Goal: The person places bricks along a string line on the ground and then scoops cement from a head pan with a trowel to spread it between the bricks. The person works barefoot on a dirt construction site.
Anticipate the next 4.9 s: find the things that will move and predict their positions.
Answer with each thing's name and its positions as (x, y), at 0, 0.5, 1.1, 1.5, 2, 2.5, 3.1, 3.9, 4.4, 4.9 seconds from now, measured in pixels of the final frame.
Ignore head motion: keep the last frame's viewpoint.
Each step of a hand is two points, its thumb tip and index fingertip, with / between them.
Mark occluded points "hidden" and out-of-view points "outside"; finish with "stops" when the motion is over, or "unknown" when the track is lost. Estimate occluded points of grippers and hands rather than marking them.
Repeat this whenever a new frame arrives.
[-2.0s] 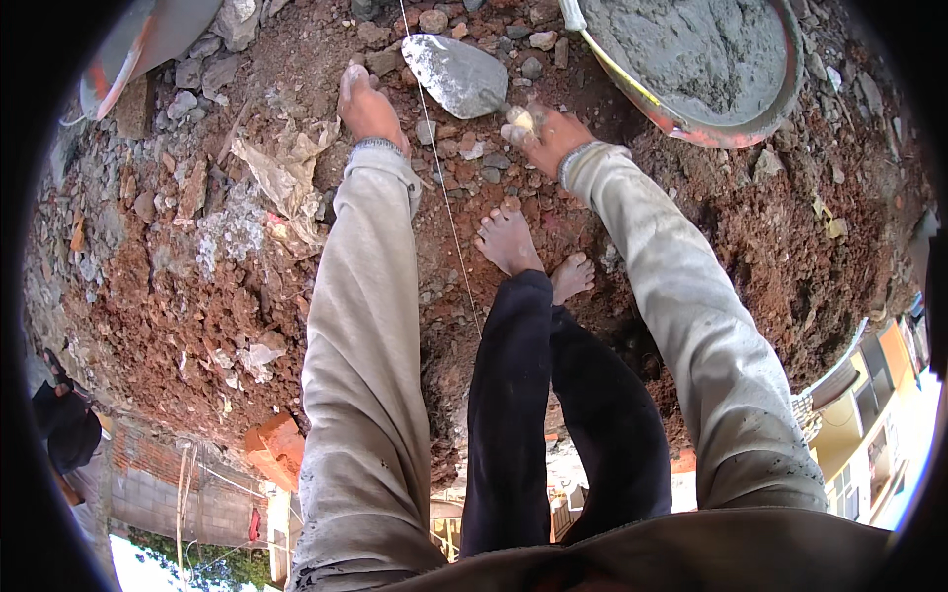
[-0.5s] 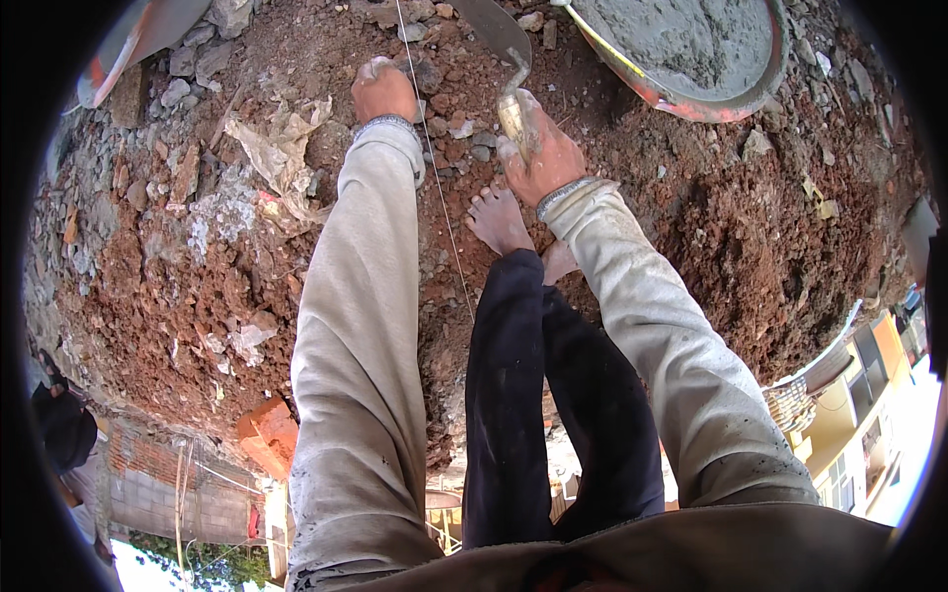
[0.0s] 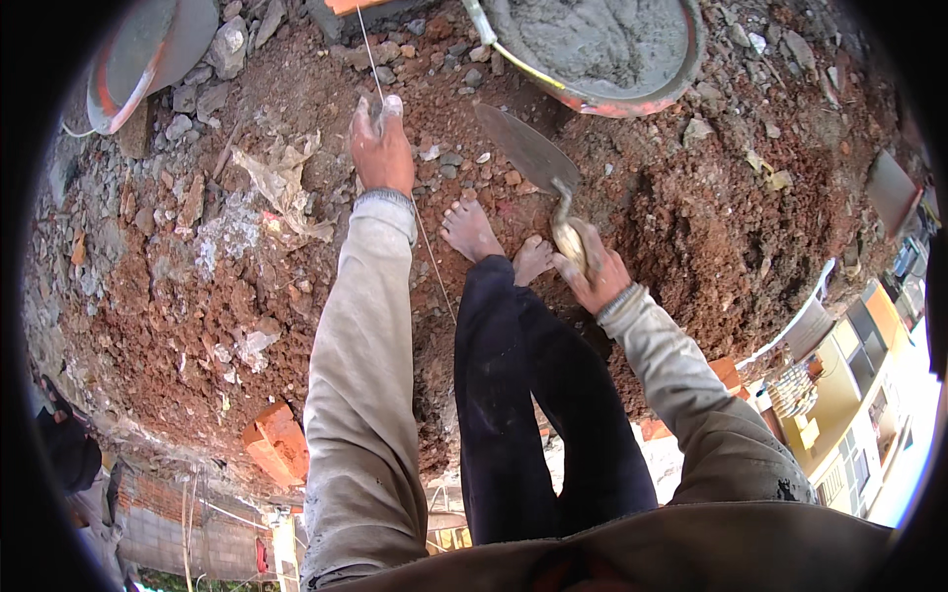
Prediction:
steel trowel with wooden handle: (545, 170) (652, 64) (637, 70) (668, 68) (546, 179) (471, 125) (398, 181) (713, 1) (626, 52) (660, 81)
mortar bucket with yellow handle: (590, 33) (589, 22) (594, 33) (588, 29) (594, 25) (594, 25) (594, 25) (594, 25) (600, 31) (624, 37)
white string line: (415, 210) (415, 210) (415, 210) (415, 210) (415, 210) (339, 159) (317, 184) (403, 111) stops
left hand: (398, 96)/(370, 96) (479, 23)/(467, 35) (506, 49)/(494, 59) (492, 51)/(487, 57) (436, 206)/(414, 196) (381, 224)/(381, 230) (362, 244)/(369, 247) (463, 153)/(438, 143) (485, 25)/(482, 13) (557, 55)/(549, 32)
right hand: (565, 248)/(574, 212) (653, 94)/(663, 63) (645, 102)/(636, 77) (688, 126)/(682, 96) (581, 258)/(573, 221) (491, 185)/(499, 160) (450, 194)/(431, 193) (748, 75)/(745, 47) (679, 92)/(694, 88) (659, 101)/(659, 90)

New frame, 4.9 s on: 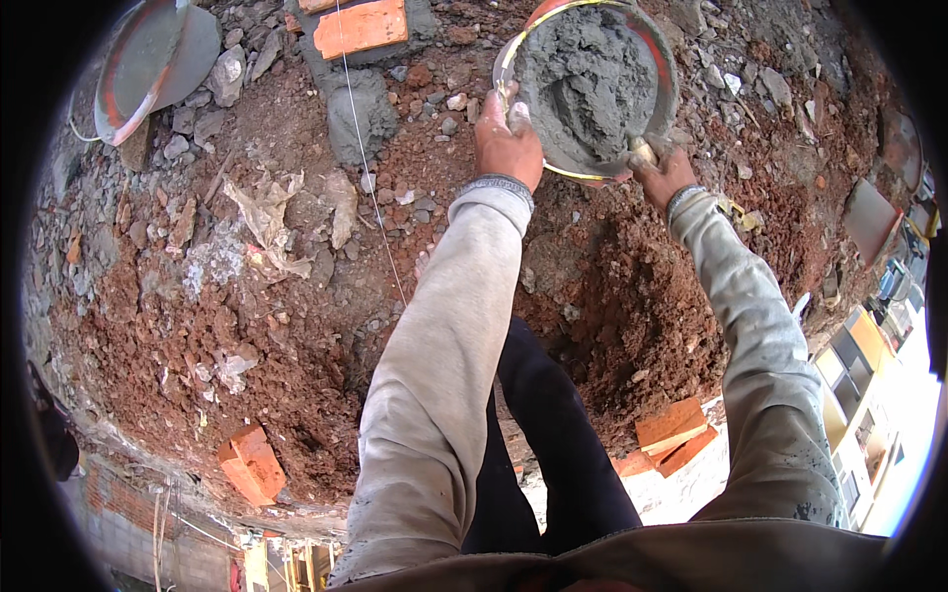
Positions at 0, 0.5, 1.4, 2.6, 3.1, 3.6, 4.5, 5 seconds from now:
steel trowel with wooden handle: (622, 130) (623, 120) (422, 116) (652, 31) (593, 116) (613, 155) (631, 125) (533, 271)
mortar bucket with yellow handle: (587, 89) (551, 77) (558, 82) (558, 82) (571, 94) (589, 101) (559, 90) (548, 108)
left hand: (517, 111)/(512, 87) (432, 127)/(406, 112) (389, 274)/(387, 269) (422, 159)/(419, 154) (471, 76)/(475, 62) (528, 118)/(520, 101) (460, 94)/(443, 79) (390, 276)/(365, 278)
right hand: (620, 150)/(622, 138) (628, 158)/(633, 136) (399, 187)/(431, 153) (680, 87)/(672, 59) (642, 155)/(650, 132) (614, 164)/(617, 158) (643, 153)/(642, 156) (557, 331)/(558, 312)

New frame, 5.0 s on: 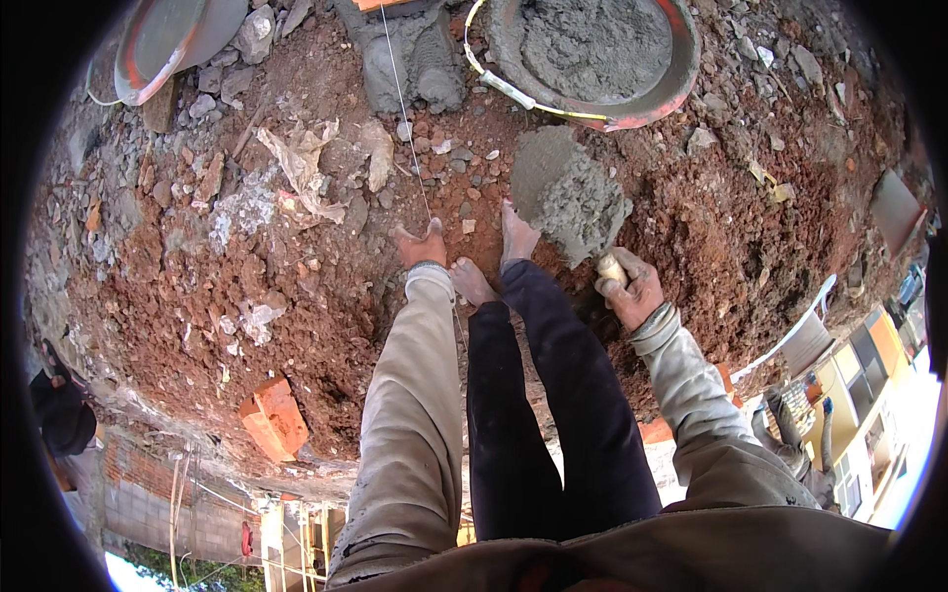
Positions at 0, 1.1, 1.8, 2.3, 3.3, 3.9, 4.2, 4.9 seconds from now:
steel trowel with wooden handle: (585, 219) (442, 186) (462, 168) (642, 144) (678, 101) (671, 94) (664, 89) (700, 103)
mortar bucket with yellow handle: (590, 47) (590, 47) (590, 47) (590, 47) (649, 58) (656, 72) (658, 70) (609, 53)
white string line: (418, 170) (369, 215) (389, 229) (418, 141) stops
left hand: (436, 220)/(410, 221) (397, 258)/(398, 261) (402, 264)/(400, 261) (436, 237)/(409, 227) (584, 66)/(581, 42) (626, 115)/(621, 92) (613, 119)/(610, 96) (516, 73)/(496, 52)
right hand: (605, 279)/(606, 262) (456, 201)/(436, 211) (484, 196)/(495, 186) (675, 210)/(684, 185) (701, 118)/(703, 97) (678, 121)/(675, 104) (665, 119)/(664, 100) (694, 162)/(701, 136)

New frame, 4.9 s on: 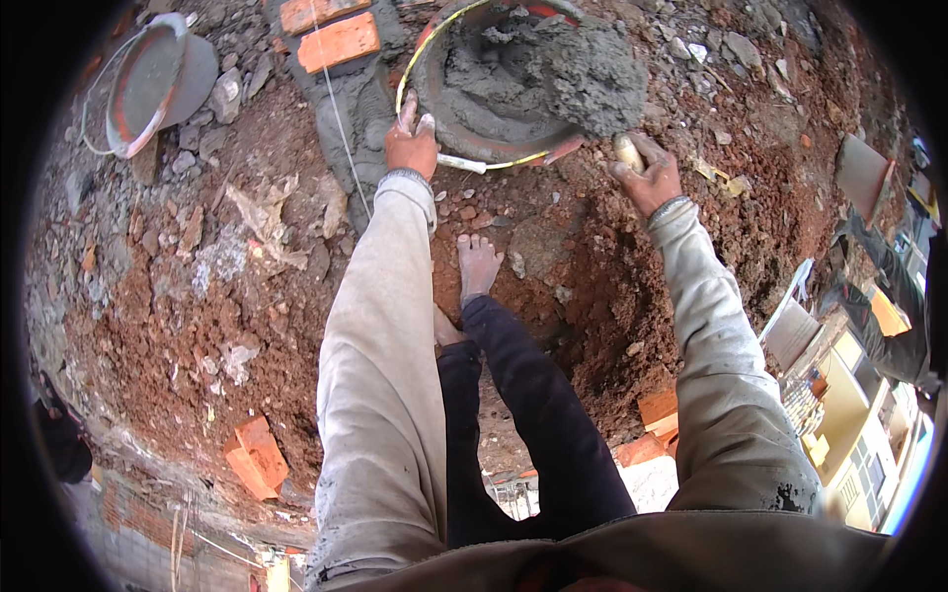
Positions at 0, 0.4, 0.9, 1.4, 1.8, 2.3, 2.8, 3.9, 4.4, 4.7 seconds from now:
steel trowel with wooden handle: (610, 107) (512, 265) (435, 216) (442, 208) (442, 268) (446, 266) (419, 189) (401, 178) (412, 150) (401, 129)
mortar bucket with yellow handle: (504, 80) (463, 163) stops
left hand: (431, 118)/(414, 102) (392, 274)/(371, 278) (403, 289)/(388, 276) (405, 299)/(405, 290) (402, 304)/(402, 294) (404, 312)/(401, 302) (404, 309)/(403, 301) (410, 322)/(383, 315) (401, 317)/(377, 309) (395, 313)/(374, 300)
right hand: (613, 167)/(619, 140) (536, 321)/(538, 294) (439, 273)/(459, 245) (462, 259)/(470, 247) (460, 296)/(471, 290) (459, 289)/(471, 275) (460, 206)/(462, 183) (447, 193)/(449, 173) (431, 184)/(446, 174) (418, 156)/(433, 144)

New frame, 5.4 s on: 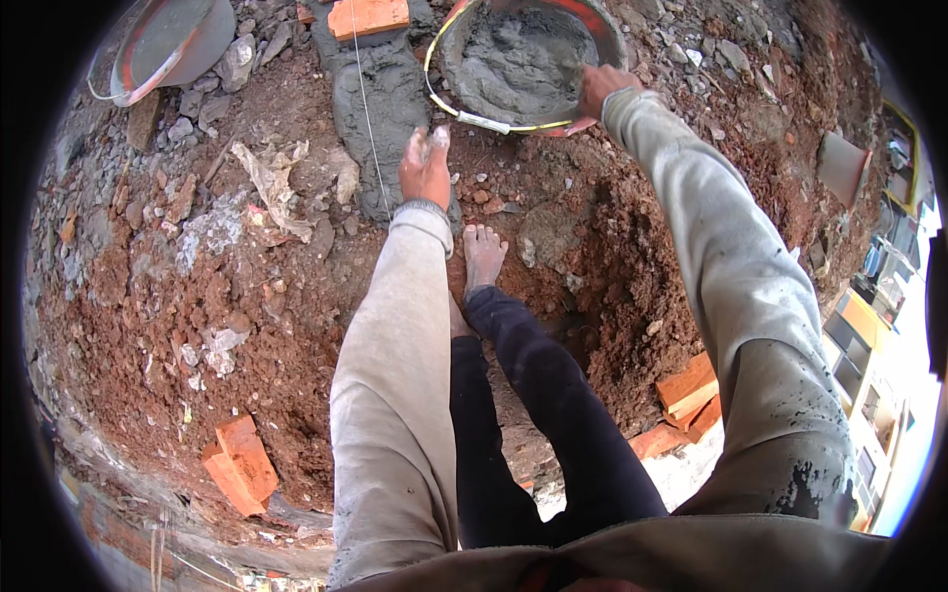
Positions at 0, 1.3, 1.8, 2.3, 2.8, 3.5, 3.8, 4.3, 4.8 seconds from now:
steel trowel with wooden handle: (578, 68) (614, 123) (564, 403) (559, 399) (558, 360) (503, 307) (486, 285) (453, 326) (445, 233)
mortar bucket with yellow handle: (527, 62) (569, 77) (533, 463) (501, 427) (498, 388) (488, 381) stops
white string line: (378, 170) (378, 170) (378, 170) (378, 170) (378, 170) (378, 170) (413, 329) (404, 350) (415, 344)
left hand: (438, 133)/(424, 132) (611, 146)/(613, 151) (560, 483)/(561, 497) (507, 457)/(516, 454) (528, 431)/(527, 436) (425, 371)/(428, 371) (435, 374)/(439, 374) (432, 387)/(435, 384) (439, 378)/(441, 375)
right hand: (586, 99)/(591, 86) (634, 172)/(634, 157) (587, 441)/(586, 418) (575, 437)/(580, 414) (569, 404)/(568, 387) (521, 352)/(525, 330) (502, 321)/(509, 306) (479, 324)/(468, 342) (478, 247)/(483, 224)

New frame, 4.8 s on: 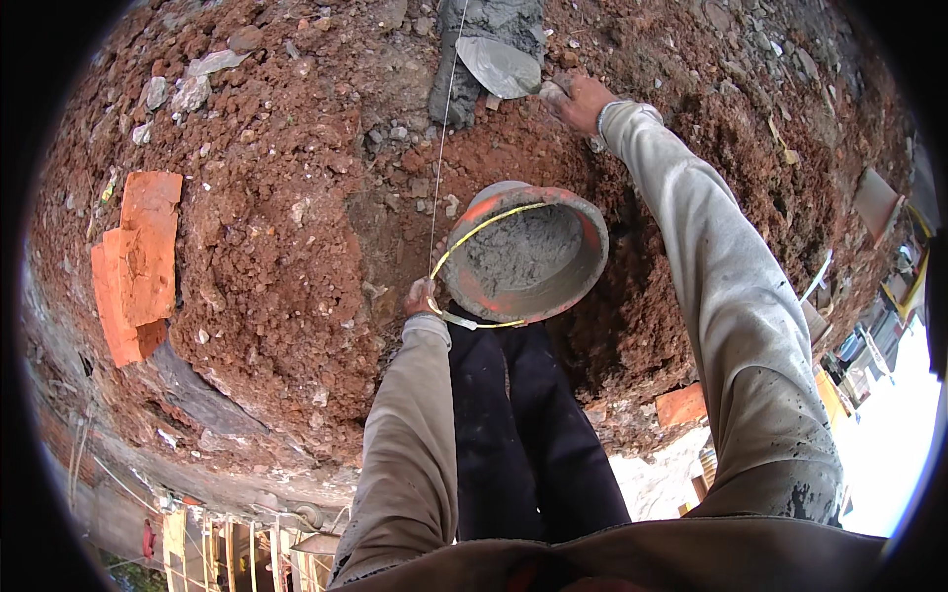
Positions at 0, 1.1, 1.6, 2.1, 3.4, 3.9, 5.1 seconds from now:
steel trowel with wooden handle: (511, 74) (539, 279) (541, 288) (505, 384) (600, 272) (660, 370) (586, 501)
mortar bucket with yellow handle: (521, 255) (534, 264) (571, 261) (769, 513) (474, 521) hidden hidden
white string line: (438, 175) (668, 380) stops
left hand: (428, 280)/(429, 279) (451, 273)/(428, 264) (519, 274)/(489, 247) (478, 484)/(446, 447) (433, 555)/(419, 541) outside outside
right hand: (547, 95)/(554, 81) (570, 327)/(571, 297) (546, 333)/(548, 304) (516, 435)/(514, 419) (585, 358)/(589, 327) (691, 433)/(695, 391) (669, 513)/(663, 500)

